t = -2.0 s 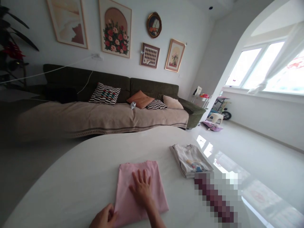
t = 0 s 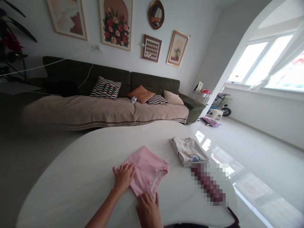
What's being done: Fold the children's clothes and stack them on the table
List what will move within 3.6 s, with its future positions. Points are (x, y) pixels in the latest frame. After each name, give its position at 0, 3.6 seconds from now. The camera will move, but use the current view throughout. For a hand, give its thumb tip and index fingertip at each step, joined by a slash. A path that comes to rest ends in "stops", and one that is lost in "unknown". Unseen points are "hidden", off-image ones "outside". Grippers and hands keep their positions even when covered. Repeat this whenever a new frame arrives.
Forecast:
pink T-shirt: (145, 171) (136, 160)
light grey T-shirt with blue print: (189, 150) (157, 146)
right hand: (139, 208)/(137, 199) (156, 128)/(156, 129)

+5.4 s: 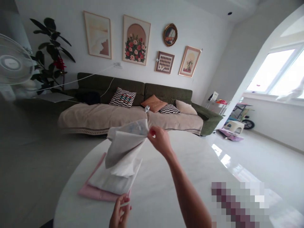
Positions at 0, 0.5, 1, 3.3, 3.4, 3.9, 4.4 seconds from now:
light grey T-shirt with blue print: (131, 134) (163, 191) (161, 194) (185, 144) (181, 154) (171, 186) (170, 196)
white T-shirt with rainbow and pink print: (121, 158) (134, 171) (112, 165) stops
left hand: (131, 199)/(127, 193) (130, 174)/(127, 173) (123, 178)/(117, 172) (151, 141)/(150, 136) (153, 160)/(151, 152) (149, 214)/(153, 202) outside
right hand: (150, 136)/(149, 137) (184, 202)/(183, 203) (178, 204)/(175, 196) (243, 155)/(240, 148) (234, 173)/(231, 166) (215, 220)/(214, 217) (216, 214)/(215, 213)

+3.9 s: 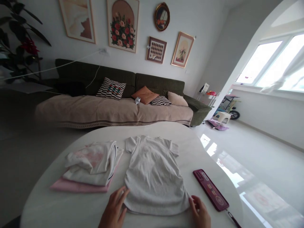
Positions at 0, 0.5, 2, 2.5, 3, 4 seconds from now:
light grey T-shirt with blue print: (154, 174) (153, 183) (153, 175) (153, 175) (153, 175) (153, 182)
left hand: (125, 203)/(131, 191) (127, 225)/(132, 219) (147, 153)/(146, 145) (147, 150)/(145, 143) (149, 157)/(147, 149) (129, 220)/(134, 198)
right hand: (190, 201)/(190, 198) (191, 196)/(191, 195) (158, 156)/(160, 150) (142, 180)/(144, 168) (142, 207)/(147, 192) (183, 196)/(185, 199)

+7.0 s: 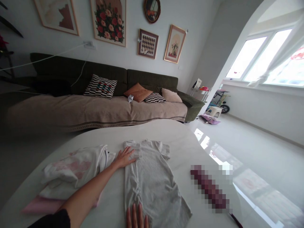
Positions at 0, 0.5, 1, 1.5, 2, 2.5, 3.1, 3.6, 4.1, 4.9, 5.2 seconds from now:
light grey T-shirt with blue print: (152, 181) (152, 181) (148, 176) (142, 181) (144, 192) (141, 192) (139, 178) (139, 178) (139, 178) (142, 196) (139, 204)
left hand: (135, 159)/(135, 151) (140, 172)/(139, 160) (140, 172)/(135, 158) stops

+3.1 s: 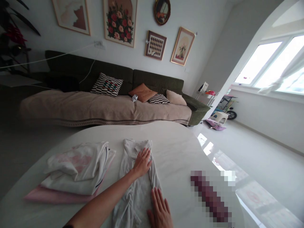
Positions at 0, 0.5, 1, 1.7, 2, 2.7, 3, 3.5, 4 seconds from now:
light grey T-shirt with blue print: (137, 184) (137, 184) (137, 184) (139, 196) (136, 204) (138, 183) (136, 184) (136, 188) (136, 188)
left hand: (150, 162)/(149, 152) (155, 155)/(152, 144) (151, 214)/(152, 187) outside unknown

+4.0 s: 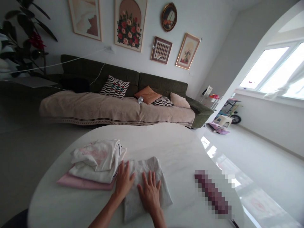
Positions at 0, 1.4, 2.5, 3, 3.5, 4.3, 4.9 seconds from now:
light grey T-shirt with blue print: (145, 187) (156, 191) (187, 151) (198, 151) (191, 154) stops
white T-shirt with rainbow and pink print: (96, 155) (96, 155) (96, 155) (96, 155) (96, 155) (119, 179) (138, 201)
left hand: (133, 174)/(130, 164) (147, 182)/(145, 168) unknown
right hand: (138, 189)/(143, 176) (168, 180)/(172, 171) (172, 156)/(177, 153) (185, 160)/(188, 155) unknown

